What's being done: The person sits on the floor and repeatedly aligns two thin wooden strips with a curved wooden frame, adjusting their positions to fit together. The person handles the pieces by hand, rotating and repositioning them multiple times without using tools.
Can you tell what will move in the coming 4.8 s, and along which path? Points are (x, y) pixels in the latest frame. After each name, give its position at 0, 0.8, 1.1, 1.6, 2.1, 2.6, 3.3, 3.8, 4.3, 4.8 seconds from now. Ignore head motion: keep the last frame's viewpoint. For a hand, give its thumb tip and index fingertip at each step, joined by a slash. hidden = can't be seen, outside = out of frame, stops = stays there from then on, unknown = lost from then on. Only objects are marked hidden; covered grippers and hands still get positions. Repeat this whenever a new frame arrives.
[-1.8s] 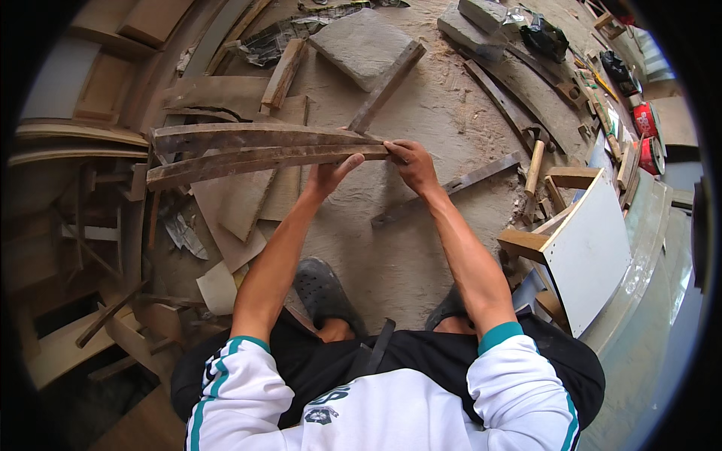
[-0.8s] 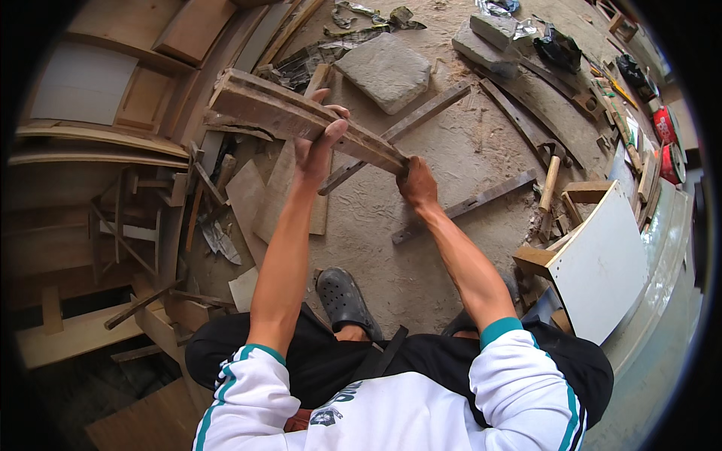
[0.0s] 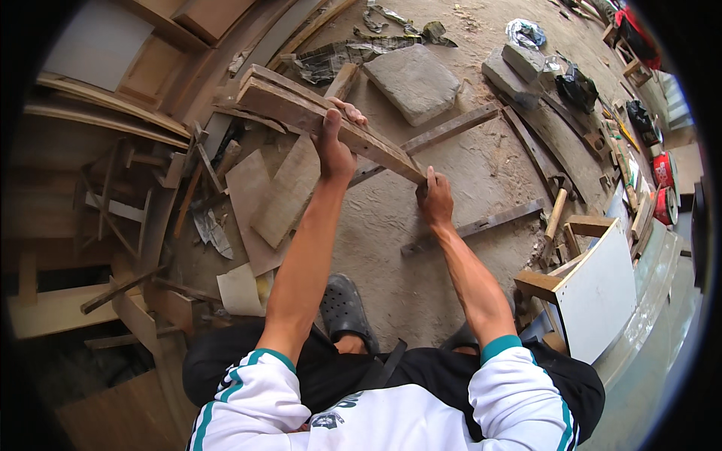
curved wooden frame pieces: (327, 124) (339, 130) (340, 136) (340, 136) (341, 134) (344, 135) (343, 138) (342, 132) (341, 128) (338, 125)
thin brown wooden strip: (415, 144) (436, 141) stops
left hand: (326, 111)/(340, 105) (343, 124)/(353, 114) (344, 125)/(351, 117) (358, 125)/(353, 115) (361, 122)/(355, 116) (359, 126)/(353, 115) (357, 126)/(352, 115) (357, 120)/(353, 113) (363, 121)/(361, 116) (392, 157)/(385, 130)
right hand: (422, 187)/(429, 167) (432, 177)/(443, 163) (437, 176)/(449, 162) (438, 176)/(450, 161) (439, 176)/(450, 160) (436, 178)/(451, 160) (438, 185)/(439, 154) (425, 182)/(435, 152) (420, 173)/(435, 138) (417, 175)/(433, 140)

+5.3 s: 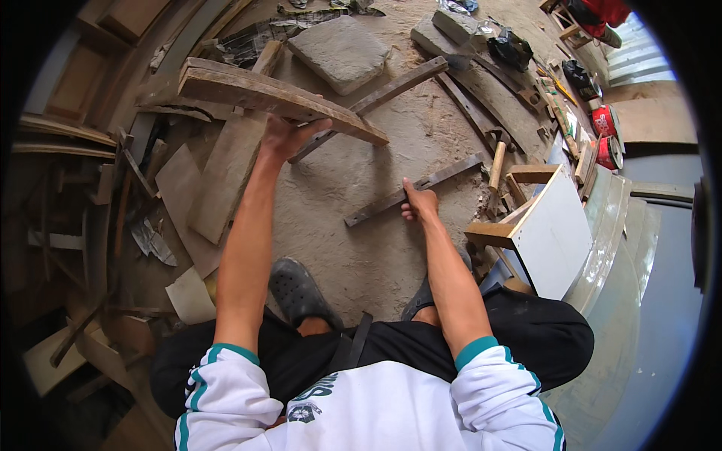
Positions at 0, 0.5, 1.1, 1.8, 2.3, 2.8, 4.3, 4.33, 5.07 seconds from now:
curved wooden frame pieces: (284, 99) (281, 94) (281, 88) (277, 86) (275, 86) (268, 90) stops
thin dark wooden strip: (415, 189) (396, 144) (384, 135) (374, 128) stops
right hand: (405, 181)/(406, 201) (367, 152)/(369, 152) (359, 149)/(371, 140) (341, 148)/(358, 145) (340, 147)/(355, 145) (339, 150)/(351, 149) stops

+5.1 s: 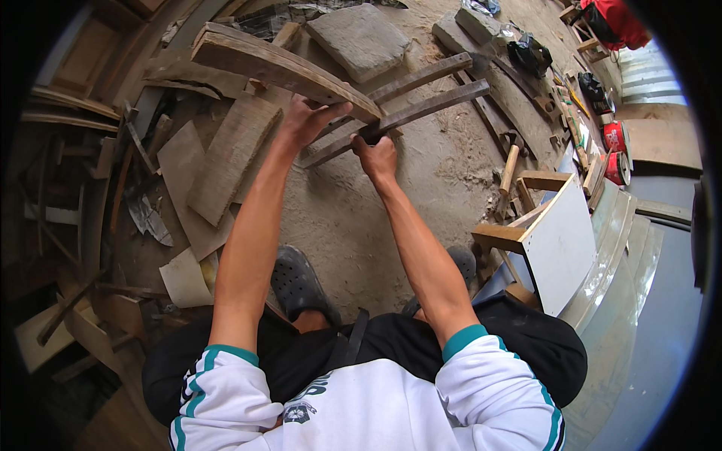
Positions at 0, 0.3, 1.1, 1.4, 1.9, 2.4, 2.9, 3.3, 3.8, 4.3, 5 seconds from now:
right hand: (356, 136)/(364, 140) (354, 139)/(366, 139) (384, 127)/(390, 129) (383, 127)/(392, 127) stops

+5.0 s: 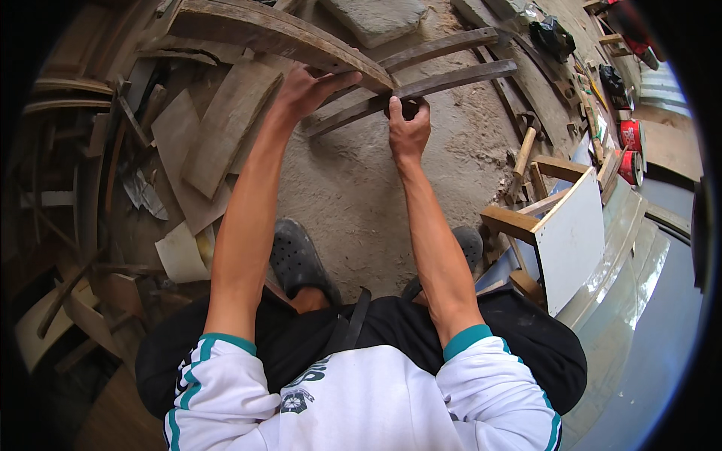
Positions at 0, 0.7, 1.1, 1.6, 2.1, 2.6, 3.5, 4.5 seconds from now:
left hand: (358, 78)/(351, 61) (355, 78)/(349, 56) (352, 76)/(348, 56) (353, 80)/(350, 58) (357, 83)/(352, 60) (358, 84)/(351, 61) (364, 93)/(359, 68) (387, 114)/(365, 72)

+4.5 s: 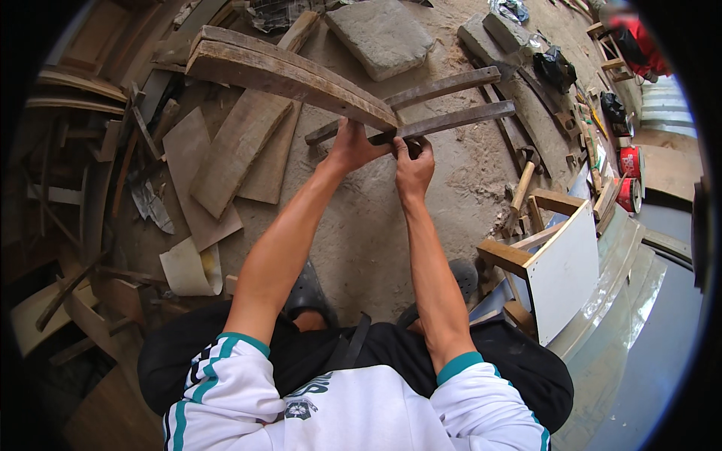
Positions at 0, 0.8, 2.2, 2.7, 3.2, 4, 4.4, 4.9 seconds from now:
curved wooden frame pieces: (296, 77) (293, 87) (305, 93) (282, 103) (268, 99) (265, 100) stops
thin brown wooden strip: (400, 100) (401, 101) (335, 78) (334, 49) (297, 43) (304, 73) (304, 74) (310, 82)
thin dark wooden strip: (415, 129) (419, 129) (305, 86) (333, 76) (307, 69) (293, 75) (294, 78) (298, 81)
left hand: (393, 149)/(374, 107) (392, 145)/(387, 102) (297, 95)/(323, 102) (340, 88)/(325, 72) (312, 74)/(299, 68) (290, 75)/(301, 66) stops
right hand: (399, 138)/(408, 137) (396, 139)/(406, 136) (417, 117)/(414, 113) (375, 154)/(369, 148) (348, 168)/(381, 141) (352, 173)/(379, 161) stops

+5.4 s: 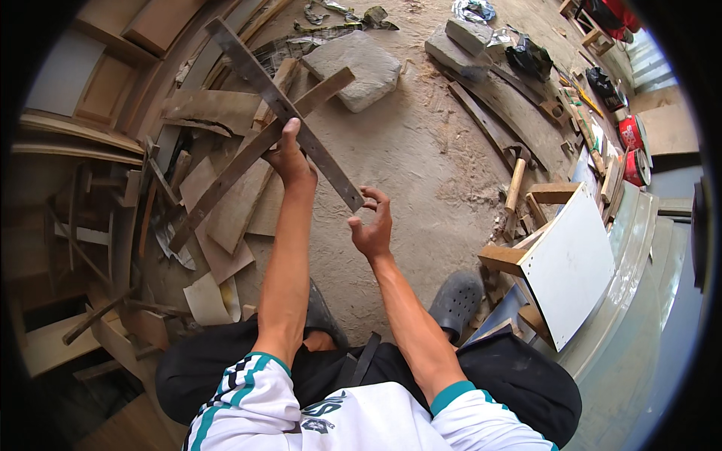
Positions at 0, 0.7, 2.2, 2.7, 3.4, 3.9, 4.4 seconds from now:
curved wooden frame pieces: (255, 150) (267, 149) (298, 152) (273, 142) (252, 169) (256, 177) (275, 172)
thin brown wooden strip: (312, 120) (350, 115) hidden (368, 125) (372, 118) (391, 138) (392, 141)
thin dark wooden strip: (288, 115) (368, 135) (361, 143) (375, 152) (398, 148) (414, 177) (417, 169)
left hand: (292, 122)/(278, 114) (371, 152)/(336, 131) (355, 173)/(352, 156) (370, 178)/(344, 146) (371, 187)/(349, 140) (364, 191)/(353, 151) (375, 192)/(365, 155)
right hand: (343, 217)/(368, 189) (402, 138)/(406, 126) (375, 163)/(376, 153) (388, 151)/(388, 146) (379, 192)/(385, 142) (372, 202)/(381, 143) (381, 197)/(387, 148)

